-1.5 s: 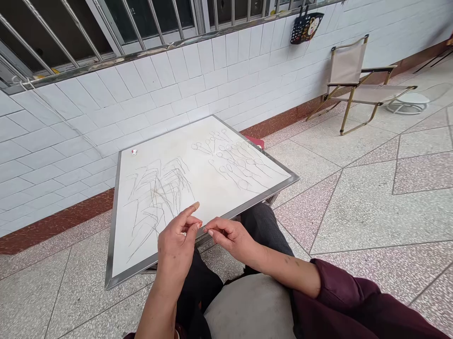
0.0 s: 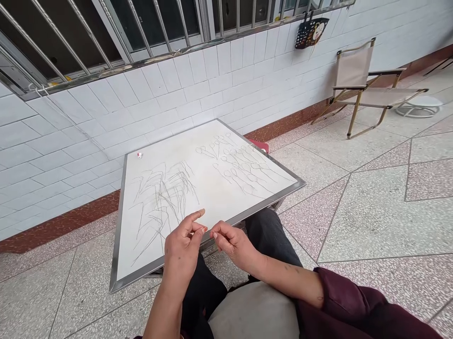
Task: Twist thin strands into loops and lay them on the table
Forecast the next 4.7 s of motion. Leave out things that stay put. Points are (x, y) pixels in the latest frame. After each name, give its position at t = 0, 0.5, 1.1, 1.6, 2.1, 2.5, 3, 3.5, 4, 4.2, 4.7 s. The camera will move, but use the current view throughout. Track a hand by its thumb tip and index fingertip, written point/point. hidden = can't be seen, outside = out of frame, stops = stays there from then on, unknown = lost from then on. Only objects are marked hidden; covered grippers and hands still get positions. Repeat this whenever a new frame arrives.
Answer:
thin wire strand: (209, 232) (207, 231) (207, 238) (204, 238) (203, 231) (202, 235) (211, 236) (221, 243) (223, 252) (225, 259) (206, 245)
left hand: (202, 227)/(203, 212) (201, 223)/(199, 211) (197, 227)/(195, 213) (183, 225)/(178, 211) (202, 228)/(194, 206) (188, 229)/(184, 211) (204, 242)/(198, 224) (208, 250)/(209, 232) (214, 262)/(211, 240) (213, 269)/(214, 246) (189, 256)/(191, 236)
right hand: (214, 236)/(212, 241) (213, 235)/(209, 240) (215, 243)/(212, 248) (222, 247)/(220, 254) (209, 237)/(204, 229) (213, 231)/(208, 228) (221, 231)/(213, 232) (228, 240)/(224, 244) (233, 247)/(227, 250) (237, 252)/(231, 256) (221, 233)/(217, 238)

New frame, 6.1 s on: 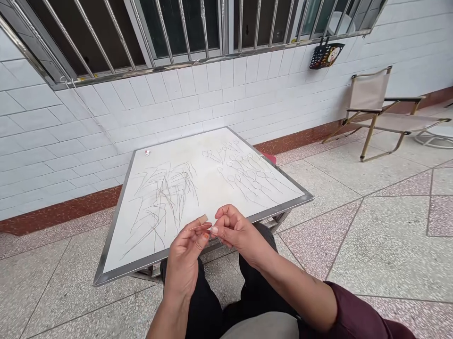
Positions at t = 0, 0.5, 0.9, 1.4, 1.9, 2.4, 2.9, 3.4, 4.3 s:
thin wire strand: (211, 231) (214, 236) (206, 240) (203, 242) (196, 249) (199, 252) (184, 251) (185, 249) (189, 246)
left hand: (204, 232)/(201, 218) (212, 233)/(206, 223) (203, 230)/(193, 216) (201, 233)/(189, 216) (186, 231)/(169, 218) (186, 233)/(168, 218) (146, 235)/(123, 223) (175, 235)/(160, 218) (180, 234)/(167, 219)
right hand: (211, 227)/(216, 219) (213, 236)/(218, 227) (207, 243)/(209, 247) (206, 244)/(206, 248) (205, 259)/(208, 268) (209, 260)/(208, 267) (222, 272)/(221, 282) (187, 254)/(185, 250) (192, 250)/(191, 252)

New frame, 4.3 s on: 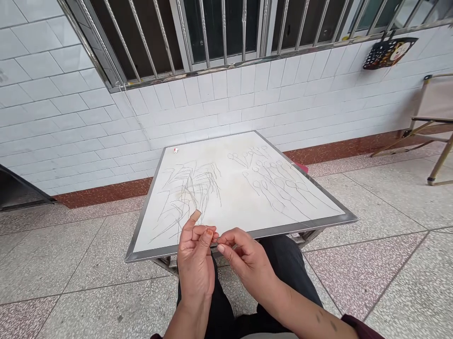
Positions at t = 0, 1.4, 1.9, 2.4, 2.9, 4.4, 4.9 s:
thin wire strand: (216, 242) (220, 170) (219, 171) hidden hidden hidden hidden
thin wire strand: hidden hidden hidden (246, 177) (242, 174) (226, 207) (228, 209)
right hand: (219, 246)/(218, 248) (220, 167)/(222, 167) (220, 168)/(221, 167) (247, 192)/(244, 193) (244, 178)/(244, 180) (228, 209)/(224, 207) (231, 205)/(231, 209)

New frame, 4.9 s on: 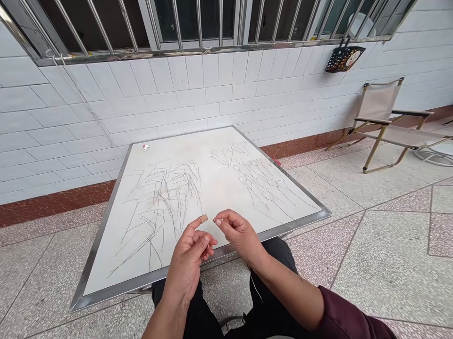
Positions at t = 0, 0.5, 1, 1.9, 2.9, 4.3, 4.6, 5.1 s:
thin wire strand: (212, 227) (209, 232) (211, 233) (213, 238) (205, 231) (211, 231) stops
left hand: (210, 231)/(206, 217) (202, 238)/(201, 216) (193, 245)/(195, 222) (206, 241)/(206, 221) (189, 230)/(184, 211) (202, 229)/(206, 206) stops
right hand: (216, 221)/(216, 225) (218, 223)/(217, 228) (223, 220)/(222, 224) (218, 232)/(216, 237) (218, 228)/(217, 231) (213, 240)/(212, 235) stops

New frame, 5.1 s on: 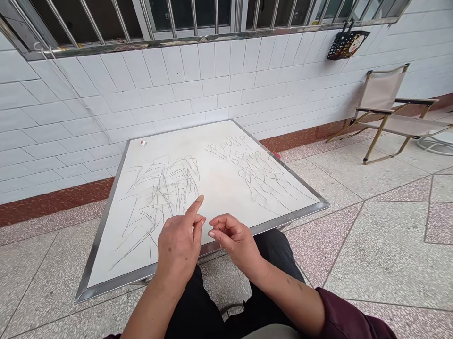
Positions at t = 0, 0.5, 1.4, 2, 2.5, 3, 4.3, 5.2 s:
thin wire strand: (208, 224) (208, 225) (210, 235) (205, 235) (201, 231) (204, 236) (201, 237) (202, 242)
left hand: (199, 220)/(202, 200) (198, 220)/(204, 200) (197, 221)/(202, 200) (194, 221)/(196, 201) (190, 218)/(187, 197) (197, 235)/(194, 220) (197, 228)/(194, 220) (201, 233)/(198, 225)
right hand: (209, 233)/(210, 227) (209, 230)/(209, 226) (210, 229)/(208, 232) (205, 237)/(202, 239) (204, 238)/(204, 241) (204, 236)/(203, 241) (202, 239)/(203, 241) (204, 245)/(205, 247)

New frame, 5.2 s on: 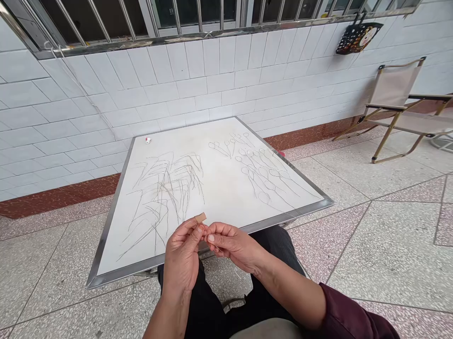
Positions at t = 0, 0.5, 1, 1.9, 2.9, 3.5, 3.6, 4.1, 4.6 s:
left hand: (204, 225)/(202, 218) (200, 224)/(196, 217) (199, 224)/(196, 220) (203, 229)/(195, 219) (205, 233)/(192, 215) (207, 234)/(193, 218) (207, 234)/(196, 221) (207, 234)/(190, 215) (204, 234)/(187, 216)
right hand: (207, 237)/(208, 240) (207, 236)/(207, 238) (209, 239)/(205, 241) (209, 243)/(209, 242) (209, 242)/(209, 251) (210, 245)/(210, 249) stops

